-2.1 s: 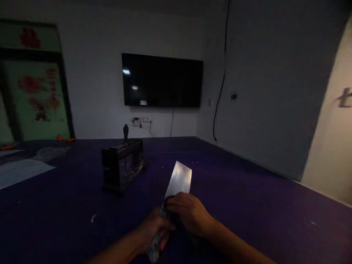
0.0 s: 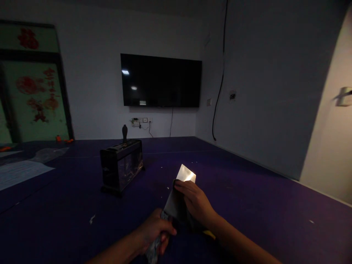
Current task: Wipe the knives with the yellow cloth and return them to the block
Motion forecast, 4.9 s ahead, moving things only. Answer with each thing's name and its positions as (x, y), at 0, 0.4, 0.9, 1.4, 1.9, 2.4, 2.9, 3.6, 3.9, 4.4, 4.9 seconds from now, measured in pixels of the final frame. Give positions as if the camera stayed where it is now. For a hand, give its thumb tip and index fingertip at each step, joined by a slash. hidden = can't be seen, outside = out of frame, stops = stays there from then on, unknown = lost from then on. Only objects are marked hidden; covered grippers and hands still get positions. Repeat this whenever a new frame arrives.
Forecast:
steel cleaver with pale handle: (175, 202) (171, 194) (174, 201) (173, 200) (168, 195) (171, 199) (171, 199) (168, 196) (168, 197) (172, 200) (174, 202)
yellow and gray cloth: (196, 222) (190, 233) (194, 225) (196, 222) (190, 231) (196, 217) (196, 217) (192, 228) (191, 221) (198, 217) (199, 214)
left hand: (175, 231)/(166, 235) (171, 225)/(165, 231) (174, 232)/(166, 234) (172, 229)/(166, 230) (167, 220)/(160, 226) (171, 227)/(166, 226) (171, 227)/(168, 224) (168, 223)/(166, 222) (168, 223)/(166, 222) (170, 227)/(168, 223) (171, 229)/(169, 224)
right hand: (186, 193)/(173, 189) (173, 212)/(160, 213) (184, 195)/(171, 193) (186, 194)/(173, 191) (176, 209)/(165, 212) (189, 190)/(177, 185) (190, 191)/(178, 187) (184, 208)/(176, 215) (186, 201)/(176, 205) (193, 189)/(182, 185) (198, 185)/(187, 179)

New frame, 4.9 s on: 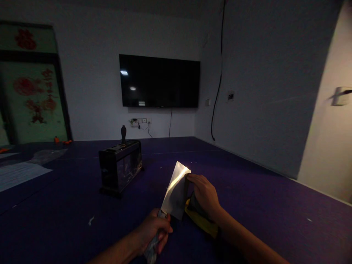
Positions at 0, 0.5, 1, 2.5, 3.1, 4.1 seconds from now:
yellow and gray cloth: (198, 214) (199, 213) (198, 213) (195, 216) (199, 214) (196, 223)
left hand: (170, 229)/(168, 224) (170, 231)/(168, 226) (170, 229)/(168, 224) (168, 224)/(166, 225) (170, 230)/(166, 229) (172, 230)/(162, 236)
right hand: (196, 185)/(186, 180) (198, 183)/(187, 177) (196, 184)/(186, 177) (190, 192)/(181, 190) (197, 183)/(187, 176) (184, 196)/(172, 193)

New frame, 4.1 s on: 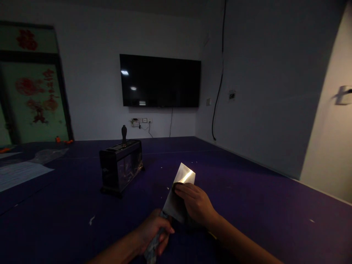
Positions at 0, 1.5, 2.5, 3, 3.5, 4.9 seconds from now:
steel cleaver with pale handle: (175, 203) (176, 207) (178, 209) (176, 206) (173, 202) (166, 197)
yellow and gray cloth: (197, 224) (201, 214) (201, 215) (201, 215) (199, 215) (190, 223)
left hand: (172, 230)/(162, 236) (173, 237)/(171, 232) (174, 238)/(171, 232) (173, 233)/(170, 231) (171, 228)/(168, 227) (167, 220)/(163, 226)
right hand: (184, 197)/(172, 193) (198, 183)/(187, 176) (196, 184)/(186, 173) (197, 184)/(187, 174) (195, 186)/(185, 176) (183, 211)/(179, 217)

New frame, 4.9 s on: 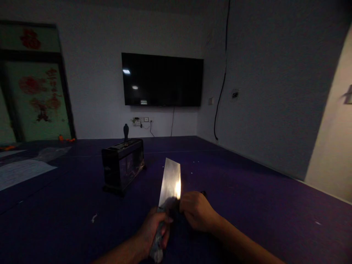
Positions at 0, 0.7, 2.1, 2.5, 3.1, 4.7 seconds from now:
steel cleaver with pale handle: (168, 196) (159, 157) (119, 124) (116, 123) (116, 124) (137, 126)
yellow and gray cloth: (193, 222) (209, 215) (210, 215) (211, 216) (211, 216) (209, 210)
left hand: (170, 219)/(165, 225) (158, 176)/(152, 164) (120, 115)/(120, 111) (118, 115)/(117, 112) (118, 114)/(119, 109) (144, 134)/(144, 138)
right hand: (186, 210)/(181, 216) (198, 196)/(194, 201) stops

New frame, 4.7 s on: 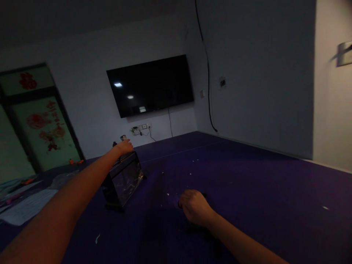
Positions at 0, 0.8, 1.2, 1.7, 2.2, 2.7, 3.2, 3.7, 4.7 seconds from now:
steel cleaver with pale handle: (125, 141) (127, 150) stops
yellow and gray cloth: (195, 218) (196, 218) (195, 218) (192, 220) (183, 213) (175, 226) (175, 225) (176, 225) hidden
slim black-handled knife: (115, 145) (117, 153) (111, 146) (97, 114) (140, 219) (155, 219) (159, 217) (157, 216) (154, 219)
left hand: (128, 150)/(129, 154) (123, 149)/(116, 150) (111, 133)/(108, 139) (105, 96)/(97, 92) outside (167, 263)/outside (168, 259)/(165, 259) (153, 234)/(157, 225) (160, 233)/(166, 238)
right hand: (185, 206)/(182, 209) (185, 205)/(181, 209) (184, 206)/(180, 210) (182, 205)/(177, 209) (176, 194)/(173, 189) (164, 203)/(163, 206) unknown

